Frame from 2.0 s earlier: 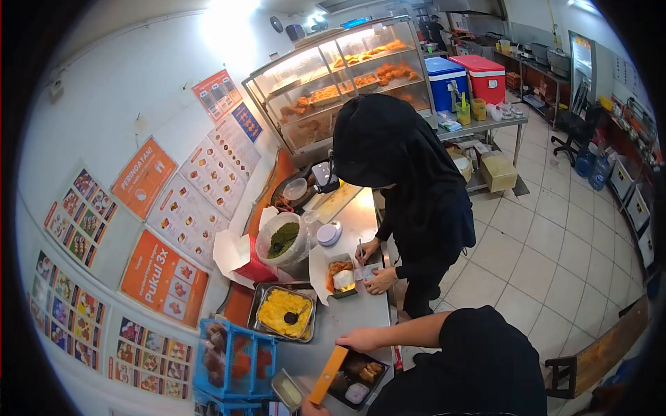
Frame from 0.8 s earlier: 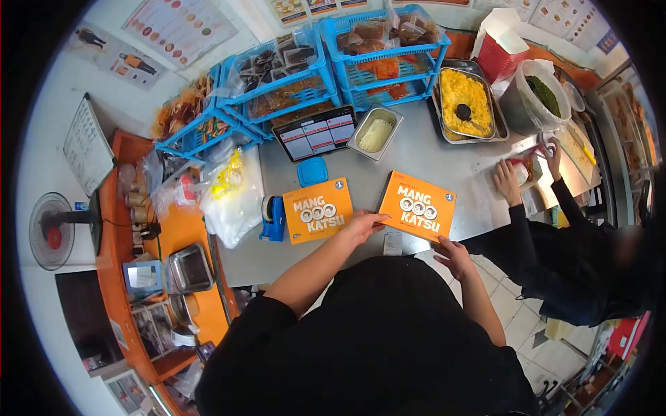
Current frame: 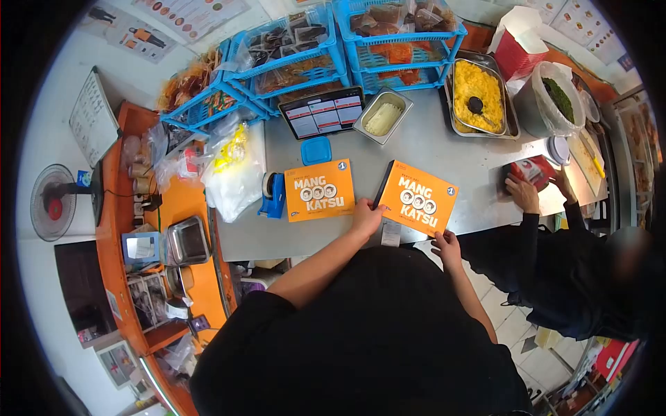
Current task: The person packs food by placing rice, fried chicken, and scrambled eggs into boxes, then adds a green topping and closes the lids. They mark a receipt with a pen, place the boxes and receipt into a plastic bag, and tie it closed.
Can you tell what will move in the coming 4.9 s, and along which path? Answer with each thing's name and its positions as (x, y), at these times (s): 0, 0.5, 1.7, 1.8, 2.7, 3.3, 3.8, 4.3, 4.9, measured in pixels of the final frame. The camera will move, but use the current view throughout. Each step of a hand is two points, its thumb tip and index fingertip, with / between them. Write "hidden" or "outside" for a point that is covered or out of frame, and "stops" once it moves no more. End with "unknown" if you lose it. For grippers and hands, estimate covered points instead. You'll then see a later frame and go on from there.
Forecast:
orange Mang Katsu food box: (417, 199) (415, 199) (418, 201) (417, 201) (419, 201) (420, 200) (431, 191) (439, 166) (441, 146)
left hand: (383, 206)/(374, 203) (382, 209)/(370, 206) (384, 211)/(376, 206) (384, 209)/(377, 205) (386, 215)/(379, 214) (400, 207)/(380, 195) (412, 192)/(391, 188) (417, 167)/(390, 154) (415, 146)/(395, 137)
right hand: (437, 232)/(439, 231) (436, 232)/(437, 230) (438, 233)/(440, 231) (439, 233)/(440, 231) (442, 230)/(443, 229) (440, 226)/(451, 208) (448, 216)/(456, 197) (472, 174)/(470, 170) (471, 145)/(467, 143)

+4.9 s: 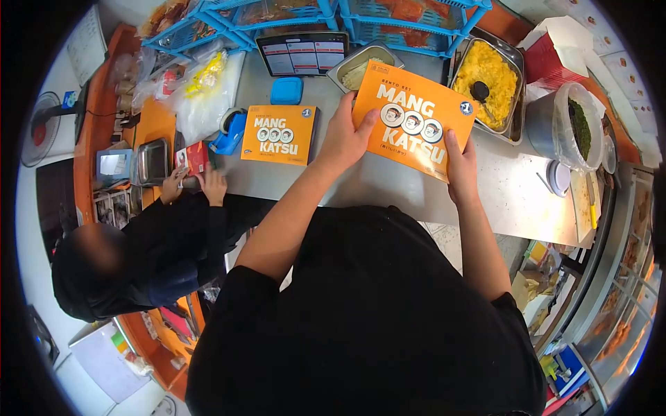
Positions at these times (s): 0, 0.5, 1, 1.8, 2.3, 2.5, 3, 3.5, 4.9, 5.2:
orange Mang Katsu food box: (412, 120) (414, 142) (418, 136) (426, 136) (422, 142) (424, 137) (422, 114) (441, 118) (451, 148) (479, 203)
left hand: (376, 111)/(359, 95) (285, 127)/(289, 123) (208, 152)/(205, 146) (233, 141)/(237, 146) (237, 161)/(240, 161) (238, 159)/(242, 163) (330, 184)/(334, 190) (412, 178)/(409, 177) (429, 177)/(433, 156) (396, 134)/(387, 125)
right hand: (450, 130)/(448, 127) (448, 152)/(440, 151) (450, 145)/(445, 145) (458, 149)/(452, 151) (454, 156)/(449, 154) (456, 156)/(447, 154) (468, 143)/(443, 140) (492, 169)/(465, 152) (485, 192)/(456, 187) (504, 227)/(494, 221)

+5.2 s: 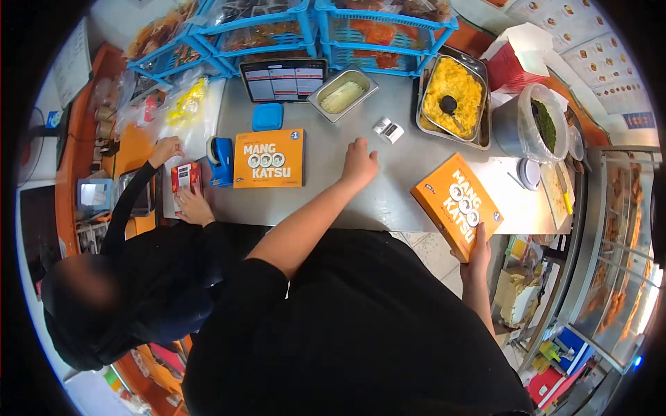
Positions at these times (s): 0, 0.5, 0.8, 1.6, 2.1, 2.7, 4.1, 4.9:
orange Mang Katsu food box: (458, 206) (422, 205) (399, 183) stops
white paper receipt: (388, 130) (399, 131) (401, 174) (404, 180) (404, 182) (407, 183) (395, 178) (395, 178)
left hand: (375, 152)/(365, 145) (399, 141)/(395, 134) (409, 177)/(410, 168) (386, 170)/(378, 163) (384, 176)/(379, 167) (384, 178)/(379, 168) (209, 177)/(207, 179) (217, 201)/(223, 205)
right hand: (485, 224)/(473, 220) (443, 216)/(445, 215) (425, 171)/(445, 149) (421, 198)/(427, 187) (421, 222)/(416, 200) (426, 195)/(433, 198) (420, 216)/(417, 193) (419, 215)/(416, 192)

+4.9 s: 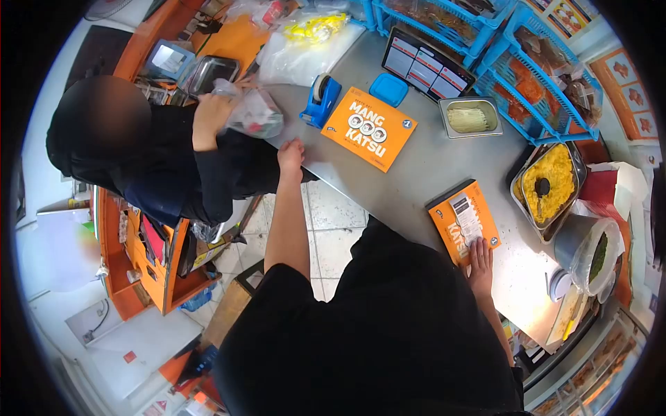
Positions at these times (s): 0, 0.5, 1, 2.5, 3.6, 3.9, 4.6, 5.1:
left hand: (297, 136)/(300, 142) (300, 130)/(293, 142) (446, 206)/(430, 209) (479, 225)/(466, 229) (472, 227)/(457, 228) (471, 229)/(455, 226) (440, 212)/(429, 213) (422, 93)/(407, 83)
right hand: (464, 262)/(475, 242) (464, 264)/(475, 242) (464, 265)/(478, 244) (467, 268)/(481, 247) (466, 267)/(480, 247) (465, 266)/(479, 245) (473, 271)/(485, 255) (510, 303)/(518, 303)

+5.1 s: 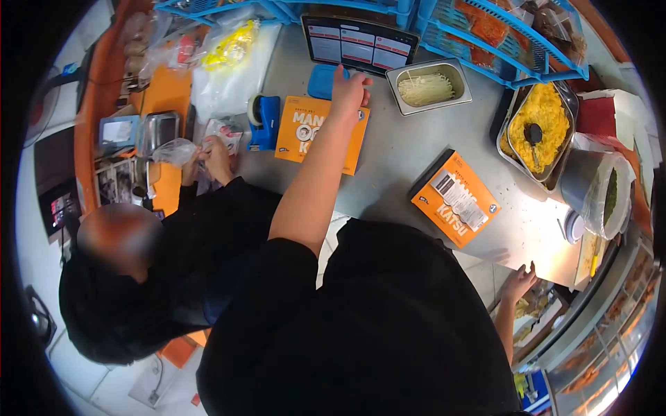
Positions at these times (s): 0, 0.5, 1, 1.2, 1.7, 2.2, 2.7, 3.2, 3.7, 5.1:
left hand: (362, 77)/(344, 69) (371, 66)/(351, 58) (222, 74)/(224, 72) (219, 77)/(220, 76) (366, 150)/(369, 143) (372, 214)/(372, 199) (371, 66)/(358, 50) (370, 78)/(368, 75) (378, 80)/(367, 70) (382, 65)/(371, 41)
right hand: (525, 265)/(533, 262) (458, 285)/(461, 280) (485, 257)/(481, 262) (485, 256)/(482, 260) (503, 236)/(500, 234) (488, 211)/(497, 202) (495, 237)/(499, 228) (467, 302)/(465, 300) (473, 285)/(471, 283) (472, 285)/(472, 282)

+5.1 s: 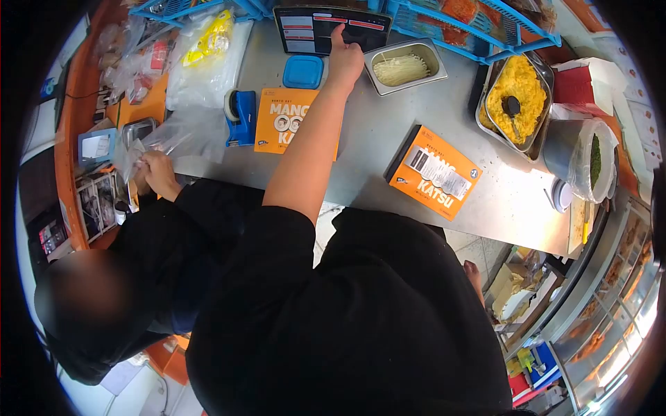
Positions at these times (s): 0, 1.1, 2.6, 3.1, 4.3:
left hand: (355, 49)/(342, 27) (356, 46)/(343, 27) (369, 52)/(367, 38) (613, 185)/(611, 178) (619, 94)/(618, 88)
right hand: (466, 262)/(465, 260) (465, 262)/(463, 260) (478, 260)/(475, 257) (503, 280)/(501, 277) (526, 295)/(524, 293)

